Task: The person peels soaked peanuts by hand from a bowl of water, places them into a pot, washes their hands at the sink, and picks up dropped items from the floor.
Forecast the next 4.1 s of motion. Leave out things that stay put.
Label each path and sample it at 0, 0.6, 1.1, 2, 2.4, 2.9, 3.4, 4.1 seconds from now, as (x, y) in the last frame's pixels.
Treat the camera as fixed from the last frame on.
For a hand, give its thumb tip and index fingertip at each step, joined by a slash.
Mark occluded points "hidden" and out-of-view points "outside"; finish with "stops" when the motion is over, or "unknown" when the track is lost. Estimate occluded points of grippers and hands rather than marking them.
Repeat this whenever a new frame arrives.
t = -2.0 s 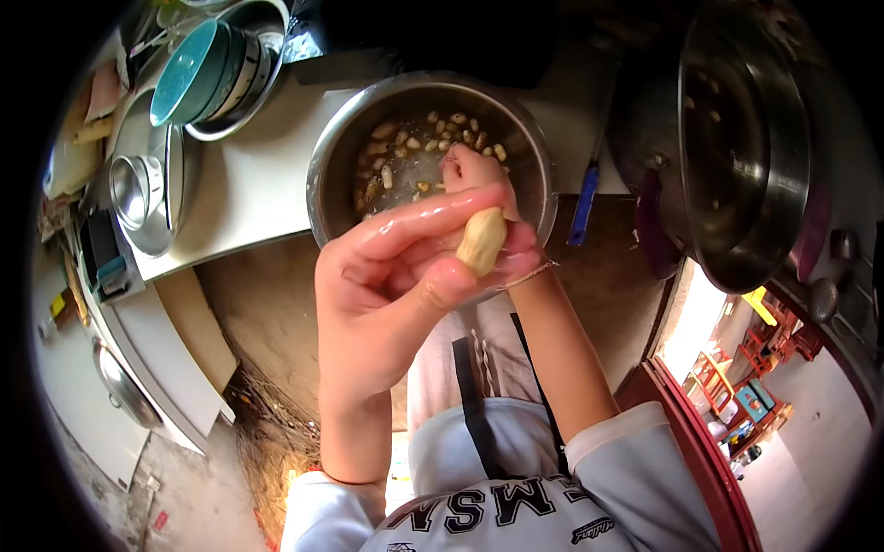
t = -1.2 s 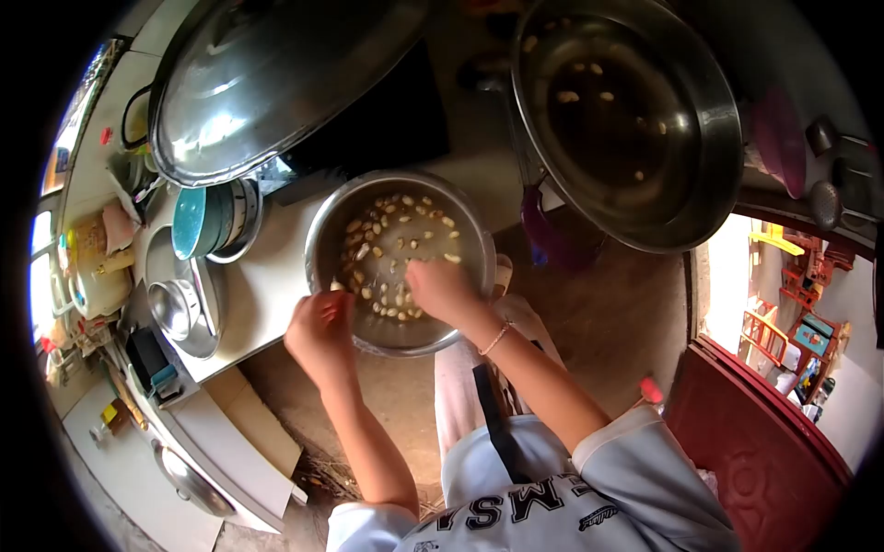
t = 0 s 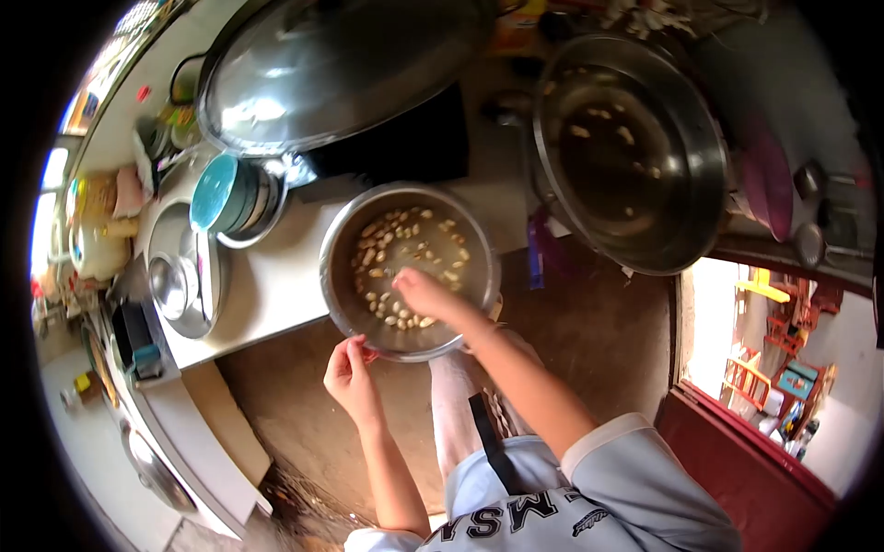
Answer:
left hand: (351, 342)/(362, 338) (324, 339)/(343, 336) (353, 324)/(364, 322) (391, 296)/(403, 292) (410, 275)/(389, 247) (423, 264)/(414, 249) (420, 286)/(415, 268) (414, 312)/(409, 296)
right hand: (398, 283)/(397, 288) (437, 317)/(405, 332) (462, 305)/(463, 299) (618, 271)/(610, 266) (585, 328)/(580, 327) (540, 414)/(539, 413) (549, 391)/(548, 390) (559, 364)/(560, 365)

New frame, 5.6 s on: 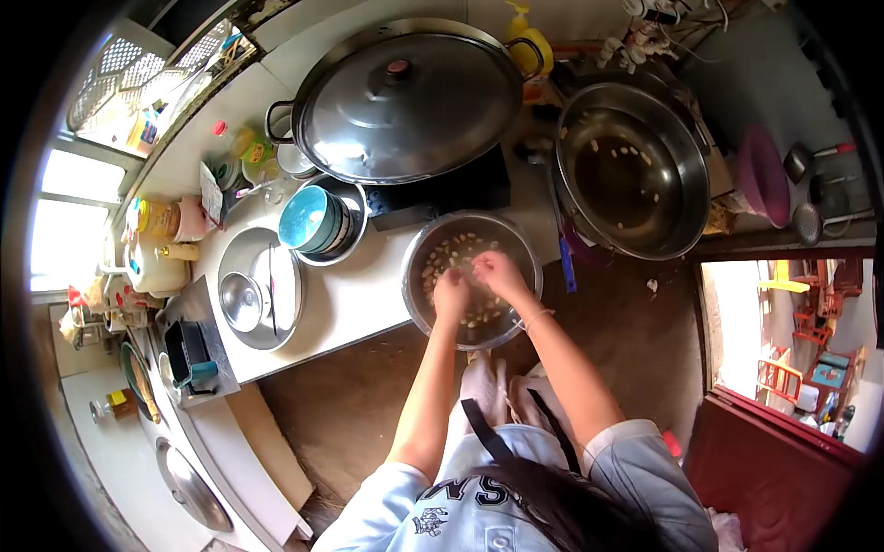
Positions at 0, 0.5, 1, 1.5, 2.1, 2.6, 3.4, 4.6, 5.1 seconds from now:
left hand: (460, 276)/(460, 271) (485, 266)/(479, 260) (478, 251)/(471, 254) (473, 245)/(472, 238) (382, 357)/(383, 356) (399, 366)/(397, 361) (509, 425)/(506, 424) (461, 433)/(459, 431) (454, 426)/(451, 426)
right hand: (482, 264)/(477, 264) (497, 244)/(495, 260) (491, 270)/(490, 272) (483, 267)/(482, 268) (478, 273)/(476, 277) (480, 271)/(481, 275) (546, 378)/(543, 377) (434, 393)/(433, 393) (435, 396)/(434, 396)

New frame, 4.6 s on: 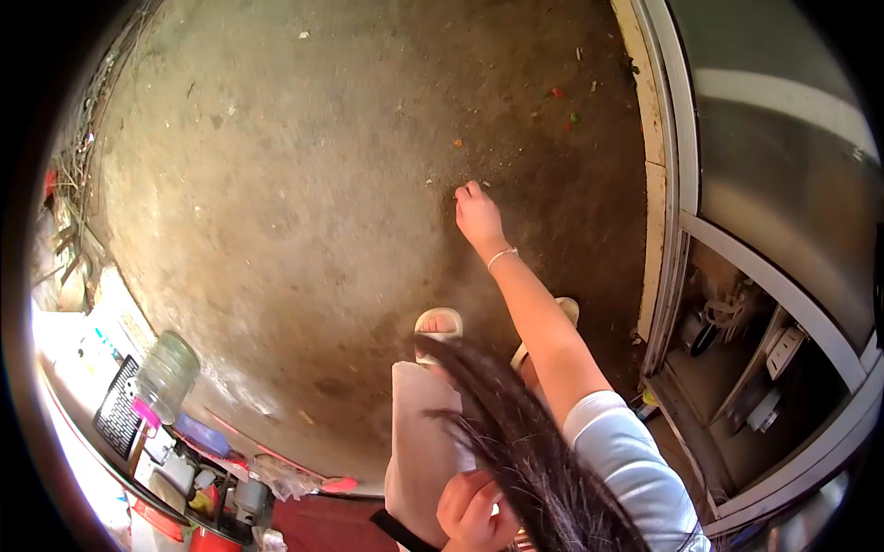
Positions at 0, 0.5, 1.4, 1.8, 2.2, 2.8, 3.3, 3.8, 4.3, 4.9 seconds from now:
white plastic tap handle: hidden hidden (768, 529) (770, 508) (771, 503) (771, 502) (771, 500) (772, 496) (771, 511) (770, 510)
left hand: (494, 482)/(498, 472) (499, 433)/(500, 426) unknown
right hand: (460, 200)/(461, 198) (512, 252)/(510, 248) outside (753, 504)/(756, 502) (762, 496)/(762, 497) (763, 492)/(763, 494) (763, 488)/(763, 489) (763, 494)/(764, 493) (741, 528)/(746, 523) outside

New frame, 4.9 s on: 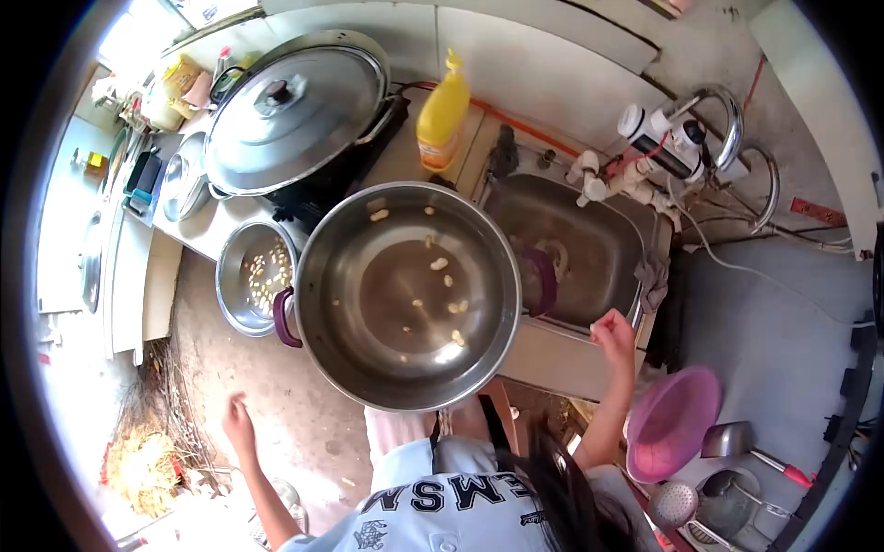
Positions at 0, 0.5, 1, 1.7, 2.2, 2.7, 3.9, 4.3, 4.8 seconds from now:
left hand: (239, 403)/(242, 396) (258, 377)/(265, 375) (225, 284)/(222, 267) (240, 256)/(246, 253) (225, 257)/(233, 241) (225, 259)/(237, 249) stops
right hand: (595, 325)/(600, 326) (544, 380)/(533, 385) (233, 307)/(233, 302) (255, 247)/(248, 252) (228, 264)/(229, 256) (233, 260)/(232, 256) (236, 254)/(239, 250) (230, 261)/(235, 256) (229, 257)/(235, 251)

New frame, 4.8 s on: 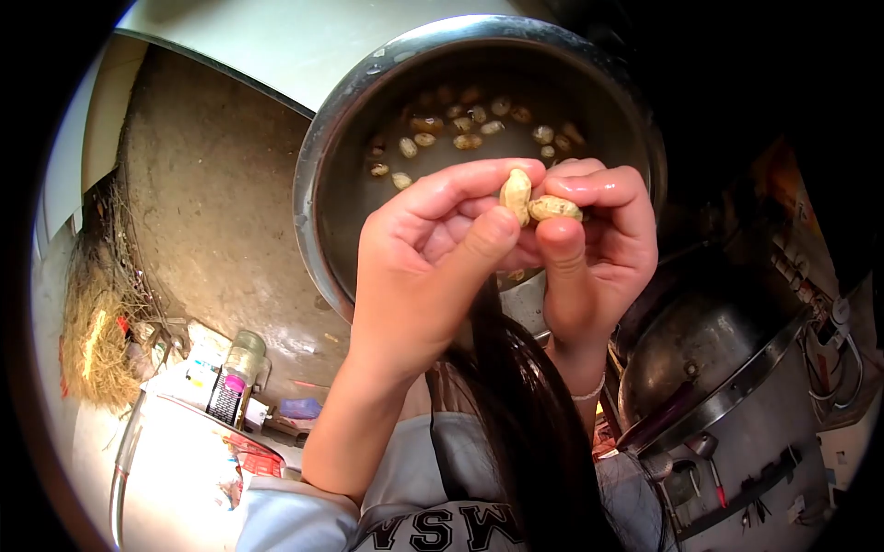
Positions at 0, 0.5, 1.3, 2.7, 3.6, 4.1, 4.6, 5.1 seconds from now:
long pale peanut: (515, 196) (528, 198) (514, 220) (501, 242) (510, 253) (519, 247) (496, 153) (527, 163)
speckled peanut: (554, 208) (566, 202) (551, 253) (511, 290) (544, 253) (548, 247) hidden hidden
left hand: (514, 203)/(526, 165) (528, 204)/(533, 169) (513, 216)/(533, 190) (491, 233)/(511, 210) (489, 239)/(526, 203) (498, 236)/(536, 209) (488, 167)/(491, 155) (526, 168)/(534, 121)
right hand: (549, 229)/(559, 186) (559, 212)/(576, 192) (545, 272)/(561, 244) (523, 278)/(543, 276) (549, 256)/(565, 247) (550, 253)/(569, 242) (566, 157)/(567, 172) (572, 161)/(573, 176)

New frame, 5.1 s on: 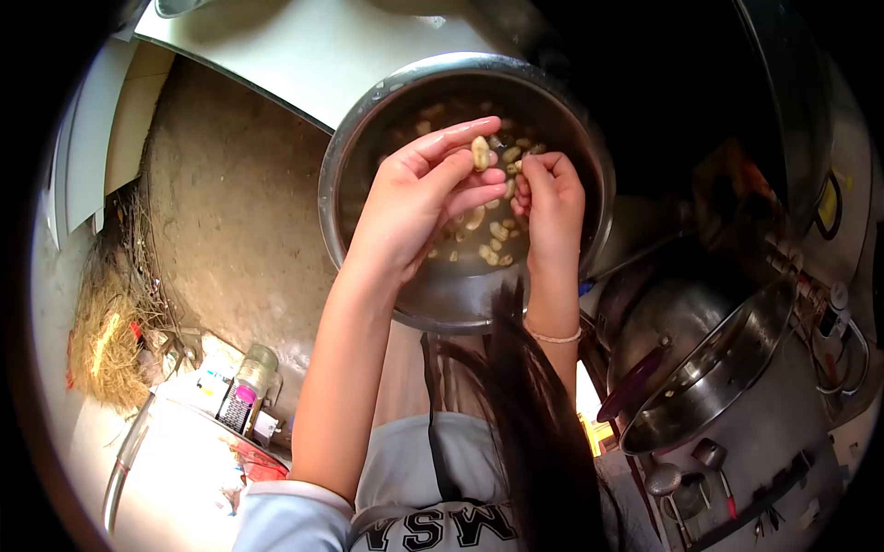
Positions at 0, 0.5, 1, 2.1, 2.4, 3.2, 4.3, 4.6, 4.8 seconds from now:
long pale peanut: (481, 153) (514, 204) (473, 207) (496, 178) (502, 171) hidden hidden hidden hidden
left hand: (476, 154)/(487, 125) (507, 212)/(533, 164) (431, 132)/(512, 155) (466, 152)/(465, 148) (484, 155)/(486, 155) (635, 278)/(631, 272) unknown
right hand: (527, 156)/(530, 168) (532, 161)/(532, 167) (524, 159)/(526, 167) (491, 184)/(502, 185) (496, 176)/(500, 179) (500, 201)/(499, 199) unknown

